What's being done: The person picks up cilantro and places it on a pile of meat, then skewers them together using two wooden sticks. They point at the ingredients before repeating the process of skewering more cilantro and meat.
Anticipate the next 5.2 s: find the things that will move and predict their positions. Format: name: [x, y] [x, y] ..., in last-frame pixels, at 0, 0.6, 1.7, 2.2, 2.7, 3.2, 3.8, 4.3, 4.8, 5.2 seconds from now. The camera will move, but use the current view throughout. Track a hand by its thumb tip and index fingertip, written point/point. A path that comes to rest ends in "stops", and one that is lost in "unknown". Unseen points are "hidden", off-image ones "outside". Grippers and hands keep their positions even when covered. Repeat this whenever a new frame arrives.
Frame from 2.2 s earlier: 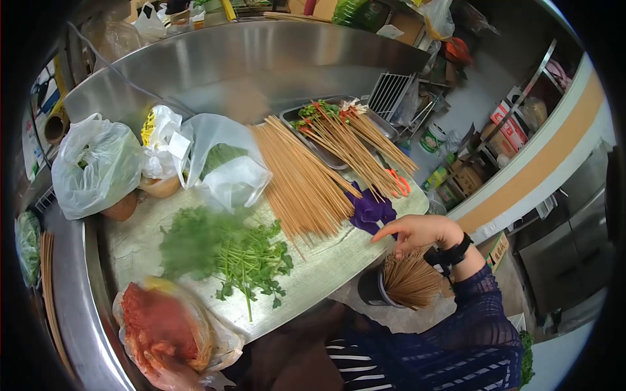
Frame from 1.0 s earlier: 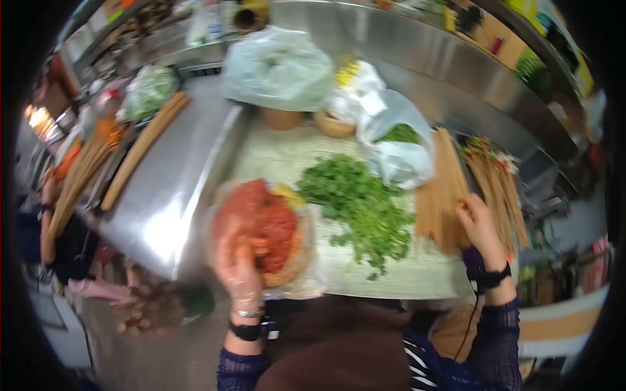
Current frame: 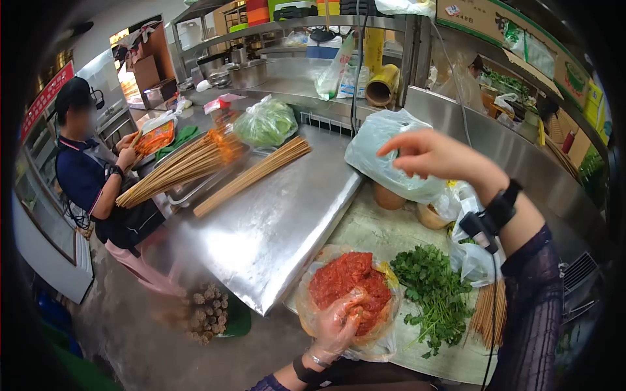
right hand: [397, 165]/[383, 157] [301, 340]/[281, 336] [462, 120]/[460, 72] [323, 339]/[276, 315] [423, 111]/[435, 69] [526, 144]/[524, 111] [576, 267]/[576, 262] [435, 107]/[413, 45] [400, 351]/[391, 346] [422, 353]/[421, 354]

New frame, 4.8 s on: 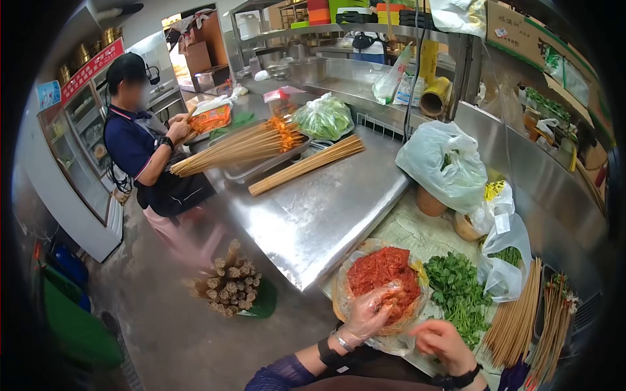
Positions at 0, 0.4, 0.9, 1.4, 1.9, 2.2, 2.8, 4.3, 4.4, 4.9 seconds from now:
right hand: [421, 342]/[413, 336] [437, 354]/[435, 355] stops

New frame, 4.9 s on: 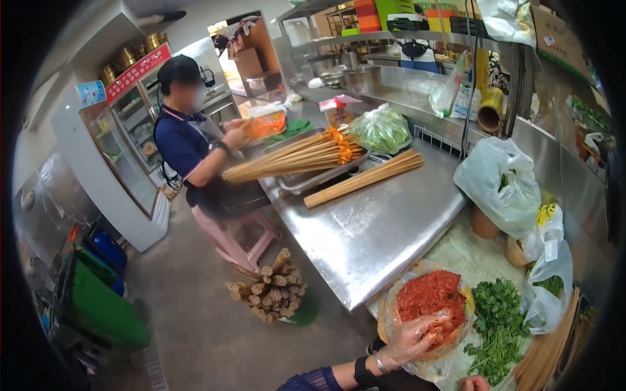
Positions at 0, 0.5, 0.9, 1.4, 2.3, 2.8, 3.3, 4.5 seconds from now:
cilantro sprig: hidden hidden hidden hidden hidden [528, 336] [493, 337] [476, 340]
left hand: [433, 334]/[443, 320] [433, 333]/[442, 318] [426, 330]/[439, 315] [436, 326]/[443, 312] [434, 326]/[439, 312] [457, 341]/[469, 326] [469, 332]/[471, 324] [455, 352]/[459, 340]
right hand: [468, 384]/[465, 386] [468, 383]/[465, 383] [464, 383]/[462, 387] [477, 384]/[477, 382] [546, 332]/[549, 326] [533, 336]/[534, 328] [507, 343]/[508, 334] [479, 352]/[482, 345]

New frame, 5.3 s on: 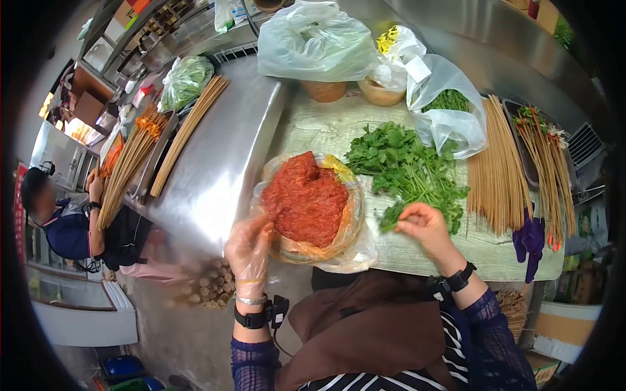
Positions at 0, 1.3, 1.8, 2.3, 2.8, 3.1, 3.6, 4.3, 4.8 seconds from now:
cilantro sprig: [391, 217] [385, 232] [371, 237] [335, 227] [333, 204] [333, 210] [341, 210] [336, 210] [289, 194]
small piece of red meat: [266, 225] [278, 204] [293, 211] [324, 231] [324, 209] [324, 213] [330, 214] [324, 214] [285, 209]
pair of wooden skewers: hidden hidden hidden hidden hidden hidden [507, 153] [515, 150] [427, 201]
left hand: [268, 228]/[263, 218] [282, 214]/[283, 202] [298, 210]/[304, 205] [329, 237]/[330, 220] [321, 216]/[317, 205] [320, 218]/[318, 208] [332, 220]/[332, 210] [322, 221]/[323, 207] [281, 222]/[275, 205]
right hand: [401, 226]/[403, 218] [396, 238]/[397, 232] [389, 245]/[385, 240] [350, 231]/[350, 223] [461, 162]/[461, 157] [496, 165]/[501, 167] [495, 172]/[496, 162] [517, 150]/[512, 151] [386, 227]/[380, 215]

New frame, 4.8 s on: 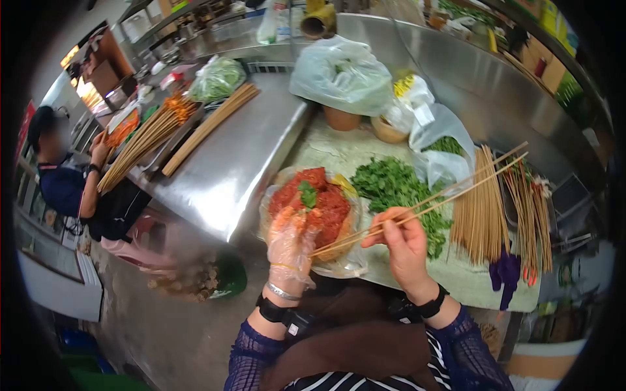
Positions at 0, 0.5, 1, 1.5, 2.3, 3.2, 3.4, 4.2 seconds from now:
cilantro sprig: [307, 194] [339, 226] [346, 228] [343, 228] [324, 215] [328, 214] [317, 207] [535, 154]
small piece of red meat: [301, 205] [330, 227] [335, 232] [334, 234] [320, 224] [320, 221] [309, 214] [531, 151]
pair of wooden skewers: [421, 208] [446, 221] [448, 214] [445, 211] [428, 250] [403, 290] [390, 268] [537, 198]
left hand: [296, 215]/[292, 201] [333, 236]/[333, 223] [337, 235]/[336, 216] [328, 232]/[334, 223] [314, 221]/[317, 210] [316, 220]/[317, 208] [300, 216]/[299, 204] [300, 216]/[293, 200]
right hand: [387, 225]/[384, 216] [423, 206]/[405, 211] [412, 206]/[398, 214] [406, 202]/[392, 209] [392, 230]/[379, 231] [345, 243]/[342, 234] [341, 239]/[338, 232] [546, 207]/[543, 198]

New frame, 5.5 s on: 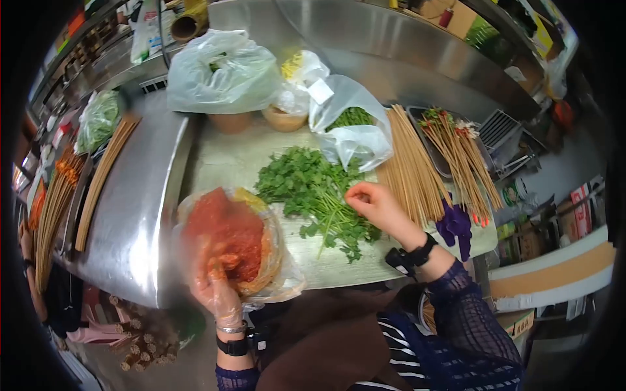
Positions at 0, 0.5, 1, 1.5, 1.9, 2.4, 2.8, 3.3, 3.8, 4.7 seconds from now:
leafy cilantro sprig: hidden hidden [341, 188] [339, 157] [343, 170] [318, 253] [308, 247] [284, 244] [283, 243] [315, 275]
left hand: [215, 260]/[207, 241] [209, 261]/[205, 241] [217, 260]/[214, 243] [220, 260]/[213, 243] [222, 256]/[215, 242] [315, 265]/[303, 228] [294, 255]/[293, 239] [256, 250]/[249, 246] [260, 251]/[250, 247] [192, 263]/[187, 252]
right hand: [349, 200]/[349, 198] [336, 216]/[347, 219] [349, 198]/[350, 198] [359, 175]/[351, 164] [356, 172]/[349, 162] [332, 236]/[320, 223] [315, 242]/[312, 231] [334, 241]/[328, 223] [297, 248]/[288, 228] [324, 271]/[324, 267]

